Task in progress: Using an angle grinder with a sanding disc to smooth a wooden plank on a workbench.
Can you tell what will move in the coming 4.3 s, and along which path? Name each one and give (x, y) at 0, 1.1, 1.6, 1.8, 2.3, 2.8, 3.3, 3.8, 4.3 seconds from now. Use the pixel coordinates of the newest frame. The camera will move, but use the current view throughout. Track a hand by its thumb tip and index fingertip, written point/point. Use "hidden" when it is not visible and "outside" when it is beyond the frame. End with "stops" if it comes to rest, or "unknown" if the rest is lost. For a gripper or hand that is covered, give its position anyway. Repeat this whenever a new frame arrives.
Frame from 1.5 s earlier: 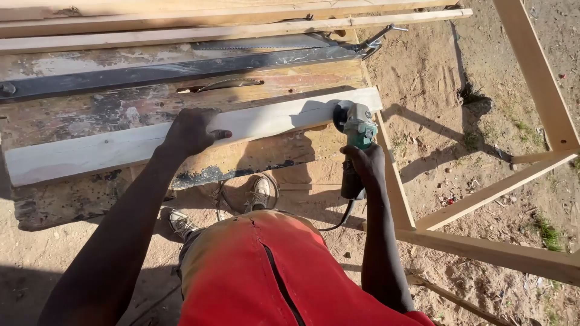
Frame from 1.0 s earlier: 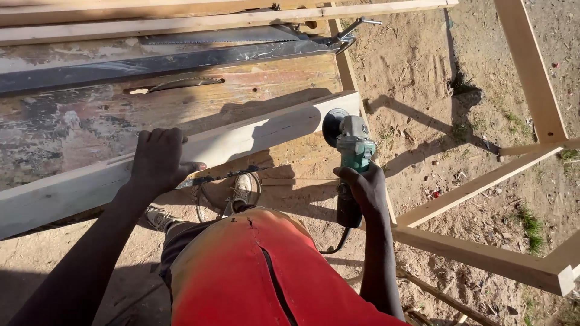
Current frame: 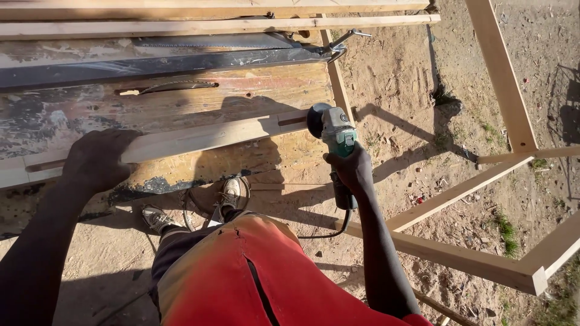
green and grey angle grinder: (341, 147) (297, 141) (326, 139) (341, 137) (352, 137) (357, 144) (344, 143) (322, 139) (327, 146)
pale wooden plank with mortise slots: (82, 160) (78, 161) (78, 160) (77, 161) (80, 160) (85, 162) (92, 161) (72, 166) (68, 163)
left hand: (130, 166)/(139, 132) (134, 165)/(139, 134) (134, 166)/(140, 135) (132, 167)/(139, 137) (141, 168)/(144, 132) (259, 166)/(282, 136) (244, 162)/(256, 124) (85, 128)/(81, 153) (89, 127)/(87, 148)
right hand: (327, 158)/(339, 155) (289, 158)/(304, 153) (315, 153)/(328, 146) (327, 149)/(337, 145) (337, 150)/(348, 145) (342, 155)/(357, 152) (330, 156)/(344, 150) (311, 154)/(326, 146) (314, 161)/(325, 155)

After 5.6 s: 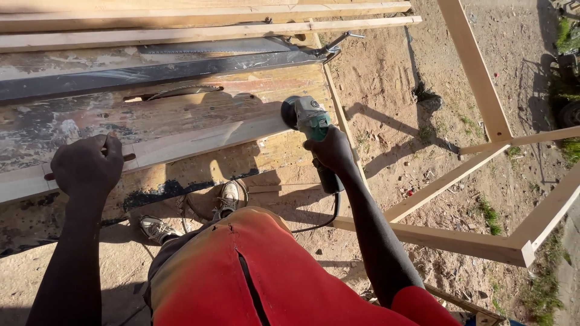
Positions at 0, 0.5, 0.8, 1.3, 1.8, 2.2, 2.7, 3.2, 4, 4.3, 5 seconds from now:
green and grey angle grinder: (316, 130) (356, 119) (355, 127) (356, 129) (352, 120) (284, 131) (328, 121) (263, 134) (252, 156) (283, 142) (303, 139)
pale wooden plank with mortise slots: (92, 168) (96, 170) (95, 172) (99, 169) (95, 171) (98, 168) (93, 169) (94, 170) (91, 171) (89, 169) (133, 159)
left hand: (109, 133)/(104, 157) (112, 137)/(106, 154) (112, 136)/(107, 152) (113, 136)/(108, 157) (110, 137)/(106, 151) (97, 129)/(107, 133) (75, 146)/(80, 166) (96, 197)/(58, 158) (68, 191)/(59, 167) (64, 190)/(60, 160) (83, 190)/(64, 154)
right hand: (307, 147)/(320, 139) (343, 131)/(356, 124) (345, 140)/(356, 133) (346, 143)/(357, 136) (342, 134)/(351, 130) (281, 149)/(290, 140) (318, 137)/(326, 130) (262, 155)/(271, 144) (246, 176)/(260, 166) (274, 161)/(285, 153) (292, 157)/(299, 153)

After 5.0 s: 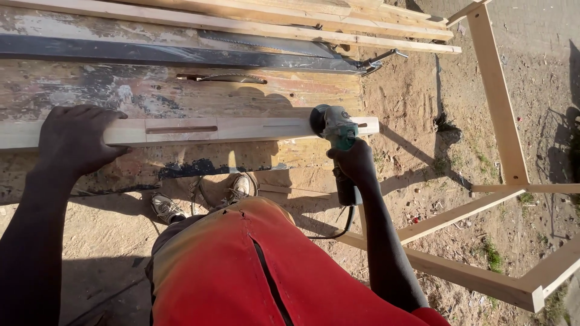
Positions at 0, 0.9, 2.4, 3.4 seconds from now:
green and grey angle grinder: (343, 140) (354, 138) (266, 132) (291, 140)
left hand: (133, 150)/(121, 115) (117, 151)/(100, 122) (117, 150)/(93, 126) (117, 148)/(100, 101)
right hand: (329, 155)/(336, 153) (339, 152)/(346, 150) (261, 154)/(273, 146) (280, 157)/(296, 150)

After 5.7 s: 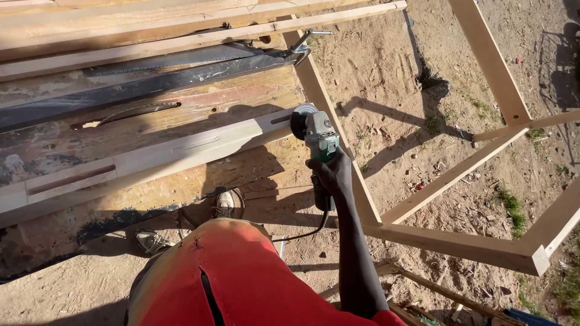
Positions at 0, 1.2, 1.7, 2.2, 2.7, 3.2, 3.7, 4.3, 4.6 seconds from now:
green and grey angle grinder: (323, 149) (267, 148) (343, 149) (239, 161) (172, 183) (214, 171) (215, 174) (133, 190) (153, 192)
pale wooden plank with mortise slots: hidden hidden hidden (80, 179) (75, 183) (70, 183) (51, 188) (34, 196) (35, 196)
right hand: (306, 162)/(317, 158) (261, 170)/(275, 159) (324, 163)/(335, 162) (232, 184)/(246, 168) (169, 211)/(188, 191) (205, 197)/(217, 184) (208, 199)/(214, 193) (128, 219)/(151, 192) (144, 220)/(165, 197)

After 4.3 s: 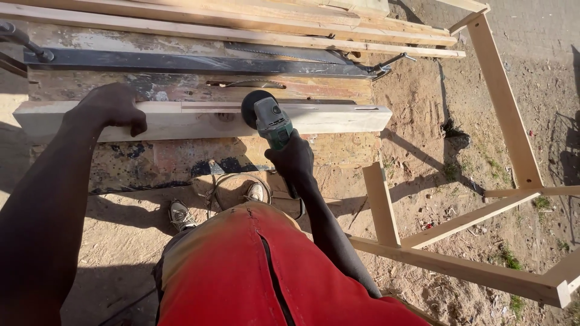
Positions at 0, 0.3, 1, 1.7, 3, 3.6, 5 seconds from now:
green and grey angle grinder: (276, 133) (290, 138) (342, 141) (246, 147) (264, 137) (261, 130) (205, 154)
pale wooden plank with mortise slots: (204, 119) (204, 119) (205, 126) (196, 132) (190, 128) (190, 128) (198, 128)
left hand: (136, 135)/(132, 130) (135, 137)/(135, 126) (141, 142)/(143, 131) (100, 127)/(91, 109) (62, 111)/(61, 127) (61, 112)/(62, 125) (46, 113)/(46, 132)
right hand: (270, 154)/(283, 140) (280, 158)/(293, 147) (331, 158)/(338, 156) (241, 172)/(256, 160) (250, 151)/(263, 154) (248, 146)/(260, 146) (196, 177)/(210, 173)

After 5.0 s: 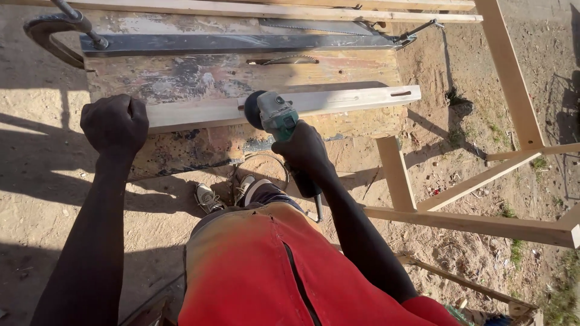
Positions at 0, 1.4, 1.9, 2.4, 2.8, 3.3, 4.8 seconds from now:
green and grey angle grinder: (284, 129) (335, 115) (248, 117) (284, 111) (243, 120) (261, 120) (288, 126)
pale wooden plank with mortise slots: (260, 108) (266, 104) (251, 101) (244, 103) (245, 105) (242, 106) (259, 104)
left hand: (129, 101)/(130, 120) (111, 108)/(114, 96) (96, 99)/(99, 100) (93, 101)/(100, 97) (85, 98)/(99, 95) (81, 99)/(101, 96) (97, 98)/(111, 99)
right hand: (278, 151)/(289, 147) (322, 128)/(328, 127) (234, 140)/(256, 129) (264, 130)/(284, 125) (225, 143)/(250, 132) (239, 138)/(264, 132) (275, 144)/(287, 138)

